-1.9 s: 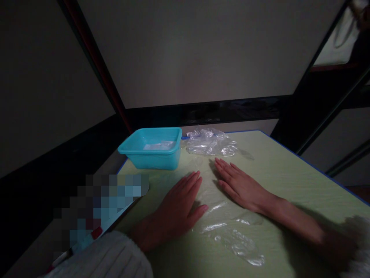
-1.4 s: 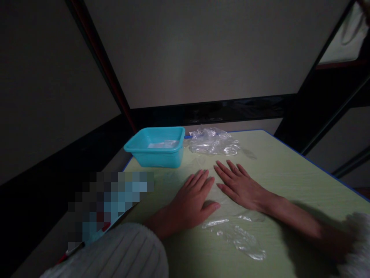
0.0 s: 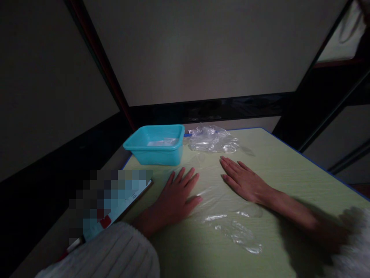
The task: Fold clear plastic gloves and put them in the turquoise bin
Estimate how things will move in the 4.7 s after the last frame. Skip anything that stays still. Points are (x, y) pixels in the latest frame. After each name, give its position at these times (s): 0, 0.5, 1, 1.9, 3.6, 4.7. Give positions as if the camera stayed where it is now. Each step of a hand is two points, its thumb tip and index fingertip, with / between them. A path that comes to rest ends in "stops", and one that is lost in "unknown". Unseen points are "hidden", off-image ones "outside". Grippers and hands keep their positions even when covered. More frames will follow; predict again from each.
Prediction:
clear plastic glove: (215, 205) (215, 205) (215, 205) (215, 205) (214, 203) (219, 197)
left hand: (200, 198)/(199, 176) (200, 203)/(199, 177) (197, 202)/(197, 177) (211, 230)/(210, 193) (205, 212)/(205, 182) (213, 210)/(213, 189)
right hand: (221, 176)/(217, 161) (222, 208)/(209, 169) (260, 263)/(211, 186) (259, 264)/(213, 186) (275, 250)/(269, 260) (229, 192)/(235, 192)

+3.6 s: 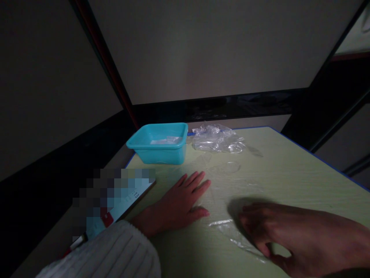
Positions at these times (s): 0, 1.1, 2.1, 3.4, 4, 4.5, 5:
clear plastic glove: (219, 205) (224, 200) (222, 194) (227, 208) (227, 206) (225, 203) (225, 203)
left hand: (209, 215)/(209, 184) (218, 213)/(218, 191) (225, 267)/(235, 223) (209, 212)/(212, 186) (207, 208)/(206, 181) (209, 211)/(209, 183) (196, 190)/(194, 172)
right hand: (287, 260)/(280, 271) (235, 195)/(241, 195) (236, 182)/(232, 179) (233, 177)/(224, 172) (223, 177)/(215, 167) (216, 175)/(210, 163) (216, 174)/(212, 162)

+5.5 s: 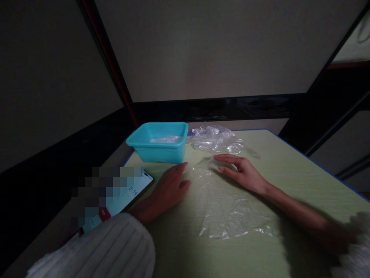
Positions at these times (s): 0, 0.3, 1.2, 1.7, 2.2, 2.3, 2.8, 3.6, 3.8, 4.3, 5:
clear plastic glove: (222, 201) (222, 202) (221, 204) (222, 205) (221, 205) (221, 205) (221, 205) (221, 205) (222, 206) (221, 211) (227, 214)
left hand: (186, 181)/(188, 165) (184, 180)/(189, 166) (188, 185)/(193, 184) (200, 205)/(205, 179) (205, 212)/(209, 183) (206, 214)/(208, 182) (194, 207)/(196, 178) (193, 203)/(195, 173) (199, 209)/(209, 196) (211, 228)/(220, 210) (212, 215)/(218, 195)
right hand: (218, 168)/(212, 160) (219, 167)/(222, 170) (228, 186)/(227, 191) (221, 204)/(209, 183) (219, 203)/(207, 180) (219, 209)/(204, 178) unknown

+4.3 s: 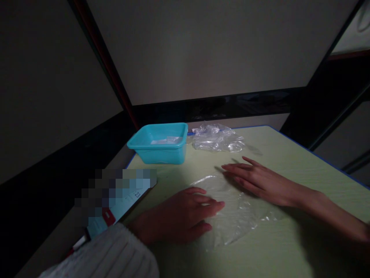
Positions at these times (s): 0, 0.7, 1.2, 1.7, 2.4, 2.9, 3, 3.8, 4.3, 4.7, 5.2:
left hand: (215, 228)/(224, 209) (216, 215)/(221, 194) (202, 199)/(201, 173) (200, 190)/(203, 176) (201, 198)/(201, 174) (204, 198)/(208, 179) (207, 205)/(212, 184) outside/(249, 233) (218, 217)/(226, 192) (210, 214)/(218, 194) (211, 217)/(220, 197)
right hand: (235, 181)/(219, 170) (226, 186)/(207, 174) (243, 170)/(227, 159) (247, 171)/(228, 164) (230, 184)/(224, 162) (233, 171)/(226, 160) (237, 168)/(227, 159) (240, 169)/(226, 160) (236, 172)/(220, 162) (233, 179)/(217, 171) (233, 187)/(216, 186)

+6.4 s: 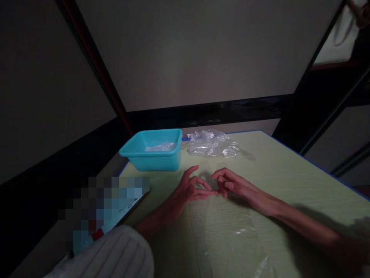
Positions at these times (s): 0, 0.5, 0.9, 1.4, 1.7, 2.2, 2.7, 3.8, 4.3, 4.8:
clear plastic glove: (224, 222) (223, 222) (224, 224) (223, 219) (222, 218) (220, 218) (215, 213) (214, 187) (210, 191) (213, 198)
left hand: (194, 183)/(200, 166) (198, 183)/(199, 168) (199, 185)/(200, 174) (187, 180)/(190, 170) (196, 191)/(198, 179) (186, 219)/(197, 195) (186, 248)/(202, 199) (200, 195)/(209, 200) (194, 184)/(204, 188) (191, 182)/(202, 186)
right hand: (224, 181)/(212, 182) (222, 178)/(216, 182) (221, 180)/(216, 188) outside/(249, 277) unknown

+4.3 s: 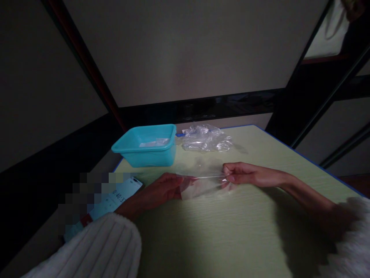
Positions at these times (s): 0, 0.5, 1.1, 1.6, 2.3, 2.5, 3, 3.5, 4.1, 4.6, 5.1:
left hand: (187, 178)/(197, 181) (185, 176)/(196, 179) (187, 187)/(192, 170) (186, 184)/(178, 159) (180, 179)/(185, 171) (180, 180)/(184, 175) (182, 181)/(186, 168) (187, 187)/(189, 173) (181, 179)/(181, 166) (178, 167)/(182, 169) (178, 163)/(179, 163)
right hand: (225, 180)/(231, 181) (223, 182)/(227, 182) (222, 184)/(211, 158) (223, 188)/(210, 169) (218, 175)/(214, 175) (219, 175)/(215, 178) (220, 174)/(215, 173) (219, 176)/(213, 174) stops

